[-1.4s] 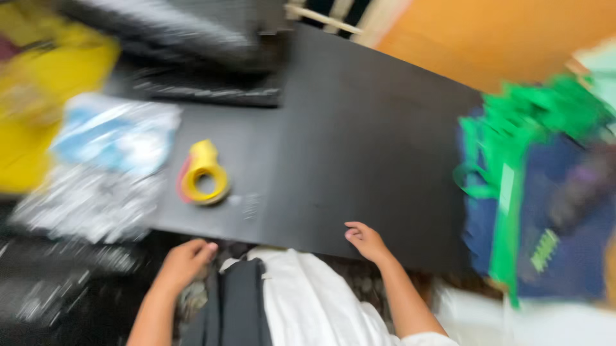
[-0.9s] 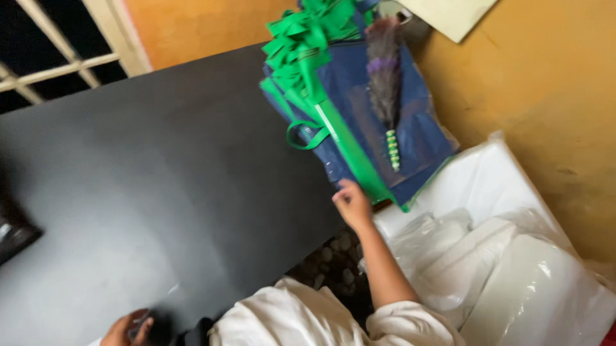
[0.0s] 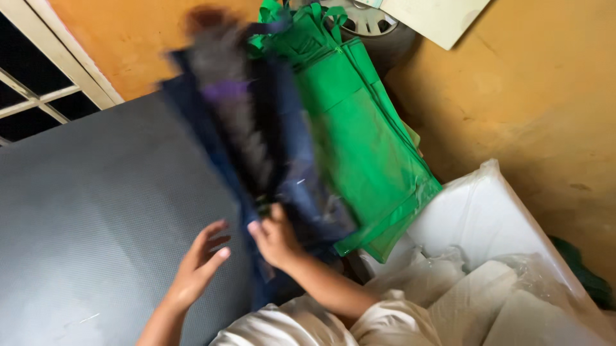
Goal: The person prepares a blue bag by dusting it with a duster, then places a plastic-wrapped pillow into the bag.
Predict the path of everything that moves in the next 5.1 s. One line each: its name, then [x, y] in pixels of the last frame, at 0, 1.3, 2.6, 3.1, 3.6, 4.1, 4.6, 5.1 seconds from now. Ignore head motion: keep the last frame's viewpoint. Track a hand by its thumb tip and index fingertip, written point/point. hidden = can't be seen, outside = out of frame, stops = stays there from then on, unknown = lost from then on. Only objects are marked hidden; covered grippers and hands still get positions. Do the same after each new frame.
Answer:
blue zippered bag with clear window: [265, 173] [220, 202] [34, 247] [96, 270] [121, 275] stops
feather duster: [234, 115] [356, 127] [356, 127] [356, 127] [356, 127] [356, 115] outside outside
left hand: [227, 252]/[223, 225] [230, 249]/[218, 248] outside outside outside outside outside outside
right hand: [252, 225]/[257, 228] [313, 223]/[313, 205] [211, 225]/[178, 202] [261, 279]/[225, 267] [252, 257]/[250, 240] [362, 185]/[368, 174] [176, 318]/[162, 321] [161, 304]/[143, 308]

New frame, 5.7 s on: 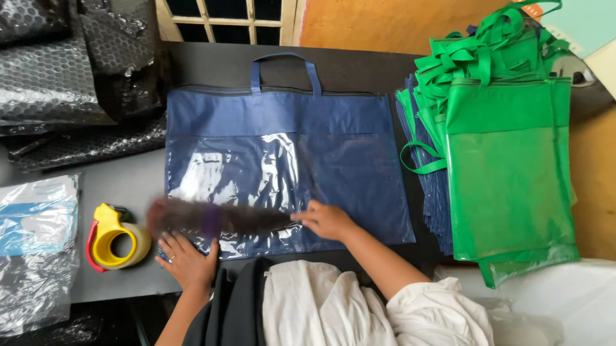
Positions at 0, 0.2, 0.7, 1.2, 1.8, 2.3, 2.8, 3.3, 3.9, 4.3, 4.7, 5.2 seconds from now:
feather duster: [231, 219] [261, 159] [317, 177] [311, 218] [315, 208] [313, 218] [357, 157] [383, 141] [448, 116] [523, 141] [524, 147] [524, 147]
left hand: [215, 239]/[173, 232] [214, 239]/[172, 231] [217, 240]/[179, 227] [217, 243]/[192, 228] [228, 234]/[197, 226] [230, 234]/[199, 226] [229, 234]/[199, 226] [229, 233]/[200, 226] [232, 235]/[200, 228] [315, 243]/[287, 216] [310, 248]/[286, 217] [334, 232]/[317, 209]
right hand: [305, 221]/[292, 216] [319, 191]/[310, 182] [380, 201]/[375, 191] [375, 219]/[366, 210] [377, 212]/[368, 204] [377, 225]/[368, 216] [393, 217]/[390, 206] [398, 207]/[401, 194] [463, 193]/[465, 181] [491, 204]/[516, 199] [419, 209]/[431, 194] [355, 230]/[361, 227]

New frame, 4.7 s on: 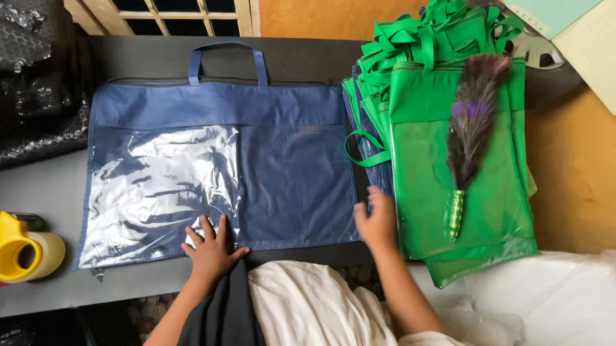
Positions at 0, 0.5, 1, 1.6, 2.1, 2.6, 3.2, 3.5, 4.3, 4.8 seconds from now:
blue zippered bag with clear window: [221, 171] [211, 174] [245, 164] [223, 155] [245, 185] [230, 185] stops
feather duster: [470, 133] [470, 133] [470, 133] [470, 133] [470, 133] [470, 133] [192, 168] [200, 167] [197, 134] [232, 121]
left hand: [249, 250]/[223, 217] [260, 232]/[246, 208] [271, 225]/[264, 188] [151, 201]/[189, 191] [118, 246]/[111, 235] [156, 257]/[126, 228] [157, 258]/[112, 239] stops
right hand: [359, 205]/[370, 188] [296, 229]/[304, 225] [308, 210]/[323, 210] [199, 237]/[193, 206] [265, 230]/[274, 195] [444, 212]/[465, 207] [287, 216]/[284, 200] [275, 187]/[277, 180] [265, 173]/[264, 167] [283, 172]/[281, 168]

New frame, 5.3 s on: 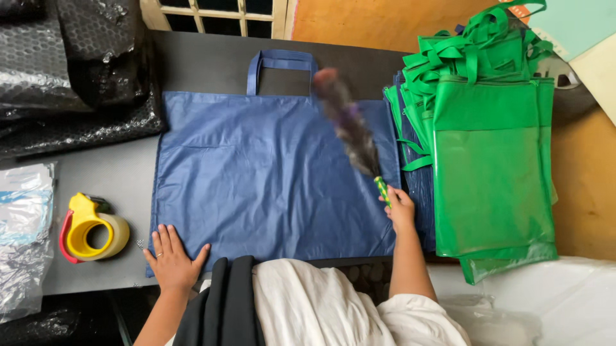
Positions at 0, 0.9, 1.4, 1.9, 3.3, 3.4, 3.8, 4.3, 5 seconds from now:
blue zippered bag with clear window: [277, 178] [277, 178] [277, 178] [277, 178] [277, 178] [277, 178] [280, 183] [296, 104] [284, 171]
feather duster: [351, 130] [296, 218] [355, 140] [386, 159] [504, 124] [489, 146] [493, 151] stops
left hand: [208, 246]/[167, 226] [251, 234]/[221, 211] [251, 228]/[218, 209] [250, 227]/[219, 209] [203, 195]/[187, 191] [186, 181]/[169, 177] [181, 163]/[151, 159] [127, 124]/[114, 116] [146, 210]/[163, 198]
right hand: [388, 187]/[386, 187] [372, 221]/[368, 218] [389, 215]/[394, 207] [407, 231]/[406, 227] [492, 212]/[501, 208] [483, 220]/[489, 218] [382, 173]/[399, 165] [451, 126]/[459, 124] [441, 174]/[415, 166]

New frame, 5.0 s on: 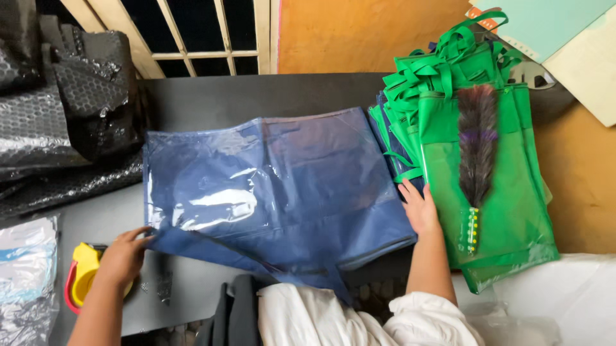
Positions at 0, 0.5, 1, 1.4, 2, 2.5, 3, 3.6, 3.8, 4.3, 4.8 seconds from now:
blue zippered bag with clear window: [274, 197] [270, 203] [272, 201] [270, 204] [258, 203] [258, 202] [257, 198] [260, 197] [254, 196] [252, 193] [258, 198]
left hand: [141, 251]/[158, 236] [237, 301]/[237, 275] [240, 291]/[237, 286] [246, 292]/[242, 287] [241, 274]/[238, 274] [236, 280]/[232, 282] [234, 280]/[230, 283] [234, 277]/[231, 279] [229, 245]/[228, 246] [215, 223]/[216, 225] [220, 284]/[216, 273]
right hand: [428, 184]/[402, 178] [340, 271]/[339, 255] [337, 270]/[340, 253] [333, 274]/[338, 261] [257, 325]/[247, 321] [242, 288]/[241, 284] [237, 285]/[237, 283] [238, 300]/[240, 298] [228, 332]/[230, 330] [235, 291]/[236, 289] [267, 280]/[268, 264]

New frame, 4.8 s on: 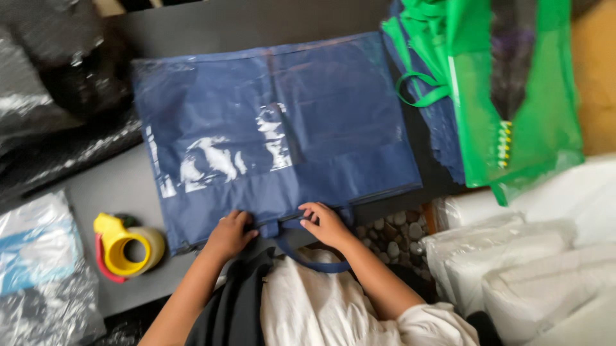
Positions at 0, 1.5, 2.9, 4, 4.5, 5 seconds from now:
blue zippered bag with clear window: [277, 142] [296, 208] stops
feather duster: [510, 65] [510, 65] [510, 65] [237, 185] [210, 179] [211, 108]
plastic-wrapped white pillow: [587, 329] outside [277, 145] [277, 131] stops
left hand: [256, 233]/[249, 224] outside/[603, 254] [180, 214]/[203, 207] [197, 193]/[187, 187] [199, 187]/[184, 175] [192, 188]/[170, 176]
right hand: [303, 222]/[300, 207] outside [386, 126]/[398, 118] [328, 153]/[316, 146] [311, 149]/[303, 140] [321, 135]/[314, 123]

